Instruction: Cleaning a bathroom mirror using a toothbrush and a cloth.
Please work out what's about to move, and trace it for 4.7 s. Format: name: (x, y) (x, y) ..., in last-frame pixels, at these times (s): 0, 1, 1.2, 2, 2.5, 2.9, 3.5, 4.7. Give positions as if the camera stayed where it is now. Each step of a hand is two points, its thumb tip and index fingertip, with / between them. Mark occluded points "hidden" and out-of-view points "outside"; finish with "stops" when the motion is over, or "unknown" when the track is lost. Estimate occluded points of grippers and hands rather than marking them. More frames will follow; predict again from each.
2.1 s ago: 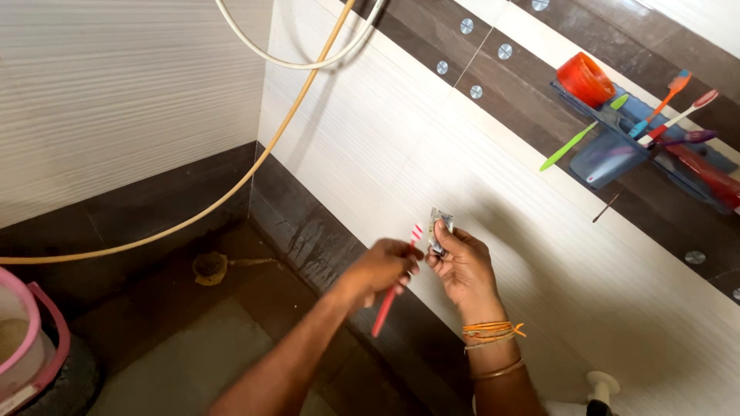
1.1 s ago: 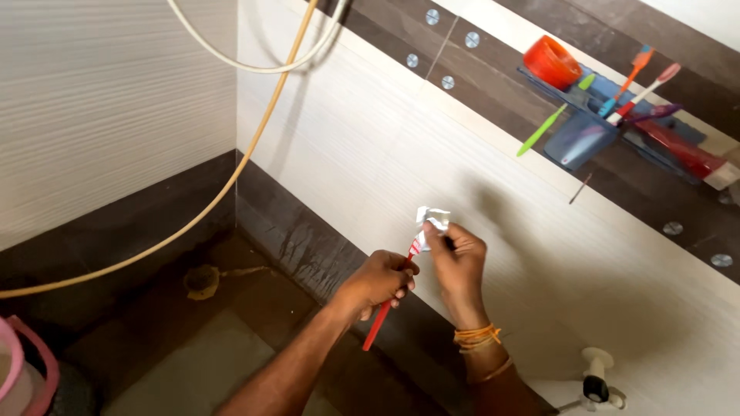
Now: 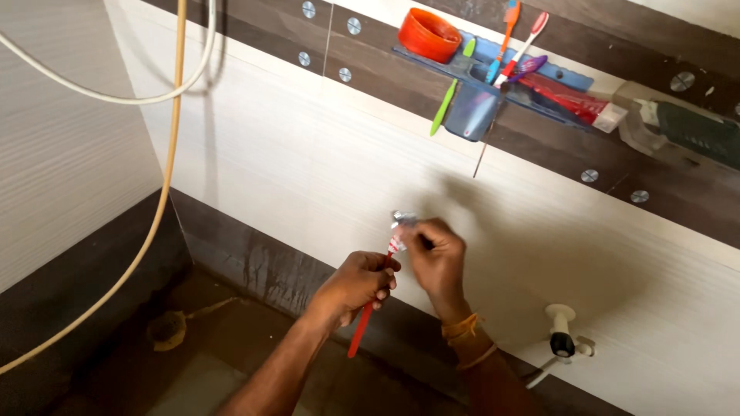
red toothbrush: (373, 296) (407, 269) (415, 270) (418, 280) (433, 281) (504, 266) (546, 269) outside
small silver-white sachet: (404, 228) (445, 258) (449, 264) (448, 280) (466, 272) (537, 263) outside hidden
left hand: (394, 275)/(401, 271) (440, 241)/(432, 252) (445, 246)/(438, 256) (447, 262)/(440, 269) (460, 256)/(455, 265) (527, 244)/(518, 260) (560, 258)/(560, 253) outside
right hand: (403, 228)/(405, 225) (443, 252)/(437, 259) (446, 263)/(438, 268) (445, 288)/(440, 292) (477, 309)/(469, 322) (577, 289)/(571, 285) outside outside

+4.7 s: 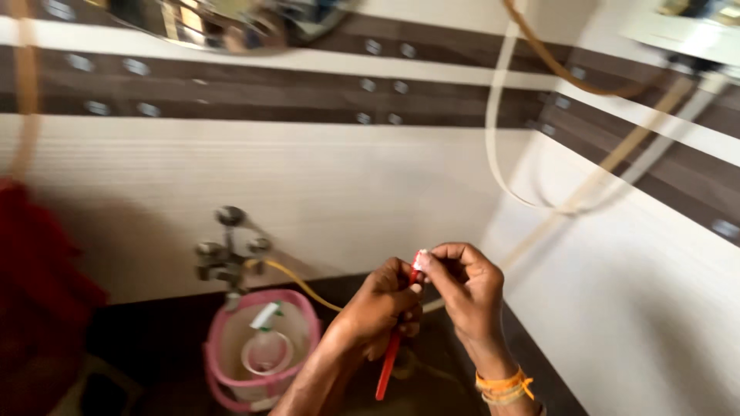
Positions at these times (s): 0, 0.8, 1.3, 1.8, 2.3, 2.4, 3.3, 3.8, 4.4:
red toothbrush: (400, 325) (263, 157) (295, 54) (264, 47) (231, 31) (260, 20) (237, 26) outside outside
left hand: (424, 288)/(418, 278) (265, 138)/(260, 142) (245, 88)/(202, 23) (224, 67)/outside (186, 49)/outside (185, 51)/outside (177, 40)/outside (175, 41)/outside (137, 48)/outside
right hand: (426, 259)/(429, 256) (281, 167)/(264, 181) (294, 53)/(301, 57) (272, 51)/(269, 52) (235, 32)/(239, 38) (263, 22)/(266, 33) (238, 24)/(246, 36) outside outside

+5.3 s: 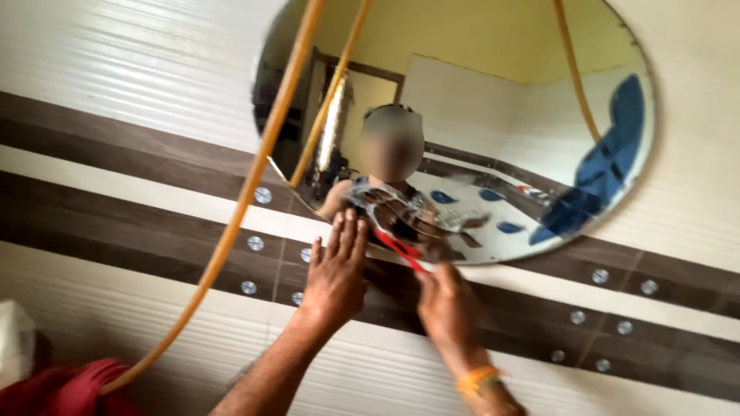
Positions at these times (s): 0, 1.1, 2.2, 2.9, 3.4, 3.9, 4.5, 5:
red toothbrush: (421, 269) (486, 301) (462, 237) (469, 244) (480, 240) (477, 219) (526, 206) (518, 199)
left hand: (364, 286)/(359, 220) (434, 289)/(424, 225) (413, 270)/(411, 200) (416, 266)/(419, 196) (428, 270)/(435, 203) (436, 267)/(446, 203) (401, 251)/(423, 199) (407, 247)/(426, 194)
right hand: (419, 272)/(430, 280) (491, 299)/(495, 314) (453, 247)/(451, 264) (479, 250)/(482, 262) (476, 241)/(482, 257) (484, 220)/(491, 237) (523, 203)/(533, 218) (512, 199)/(520, 217)

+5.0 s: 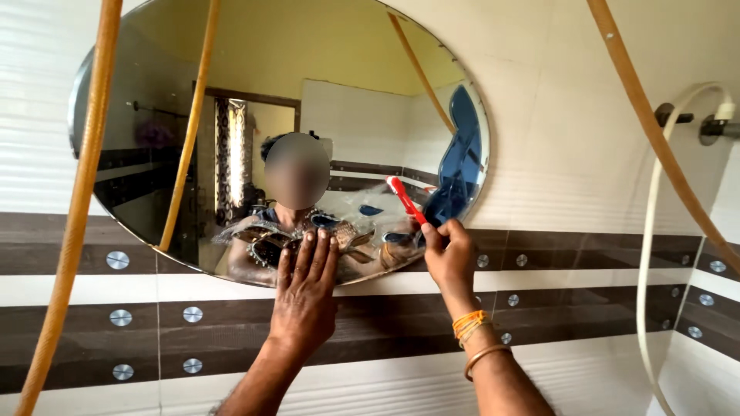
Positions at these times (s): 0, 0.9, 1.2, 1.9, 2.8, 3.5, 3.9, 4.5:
red toothbrush: (424, 224) (458, 252) (463, 264) (466, 197) (467, 194) (467, 154) (476, 176) (480, 178)
left hand: (324, 300)/(331, 239) (342, 303)/(347, 241) (349, 307)/(350, 245) (427, 253)/(424, 194) (424, 240)/(437, 200) (432, 242)/(441, 199) (429, 246)/(435, 201) (427, 249)/(437, 203)
right hand: (419, 225)/(430, 241) (454, 256)/(463, 272) (463, 262)/(475, 277) (465, 201)/(478, 215) (467, 198)/(480, 211) (464, 155)/(477, 173) (473, 179)/(476, 201) (478, 181)/(479, 202)

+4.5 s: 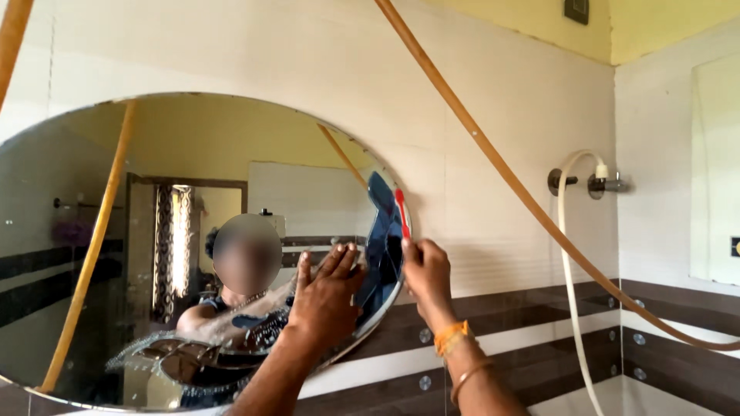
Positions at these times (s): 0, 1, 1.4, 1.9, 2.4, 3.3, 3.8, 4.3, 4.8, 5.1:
red toothbrush: (407, 237) (411, 255) (410, 288) (417, 287) (415, 290) (412, 299) (407, 308) (360, 347) (340, 369) (345, 349)
left hand: (358, 314)/(366, 264) (358, 321)/(365, 278) (351, 324)/(360, 283) (351, 333)/(359, 290) (354, 338)/(361, 294) (348, 349)/(354, 299) (340, 355)/(347, 296) (285, 399)/(297, 324) (266, 408)/(286, 334) (260, 410)/(279, 335)
right hand: (405, 240)/(408, 261) (409, 261)/(412, 281) (410, 292)/(407, 316) (416, 291)/(410, 314) (414, 295)/(405, 318) (412, 307)/(406, 326) (403, 314)/(396, 338) (360, 358)/(359, 365) (340, 374)/(344, 388) (346, 354)/(347, 366)

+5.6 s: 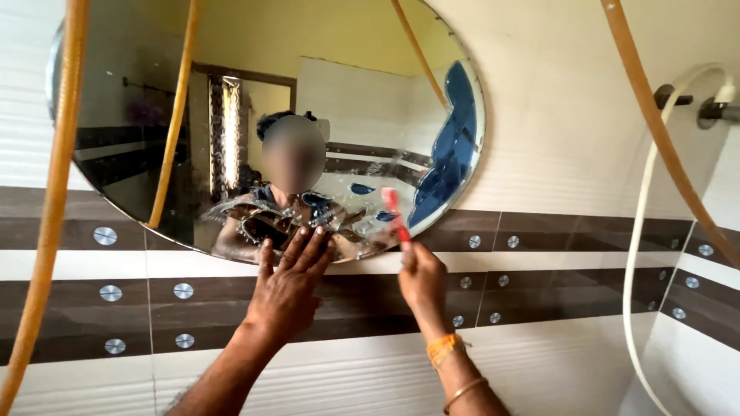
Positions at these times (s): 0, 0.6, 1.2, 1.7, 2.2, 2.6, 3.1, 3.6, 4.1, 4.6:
red toothbrush: (406, 239) (408, 241) (409, 202) (354, 213) (305, 239) (329, 205) (352, 201) (312, 193) (301, 204) (227, 184)
left hand: (314, 301)/(333, 243) (317, 303)/(334, 244) (303, 309)/(319, 249) (301, 303)/(313, 244) (287, 310)/(293, 246) (281, 320)/(269, 254) (273, 316)/(256, 253) (275, 318)/(253, 256) (273, 327)/(257, 265) (283, 320)/(259, 263)
right hand: (406, 244)/(406, 256) (409, 245)/(407, 255) (407, 207)/(404, 225) (355, 218)/(357, 235) (305, 239)/(323, 238) (335, 227)/(334, 216) (351, 200)/(362, 211) (311, 198)/(324, 206) (307, 206)/(310, 210) (232, 184)/(243, 177)

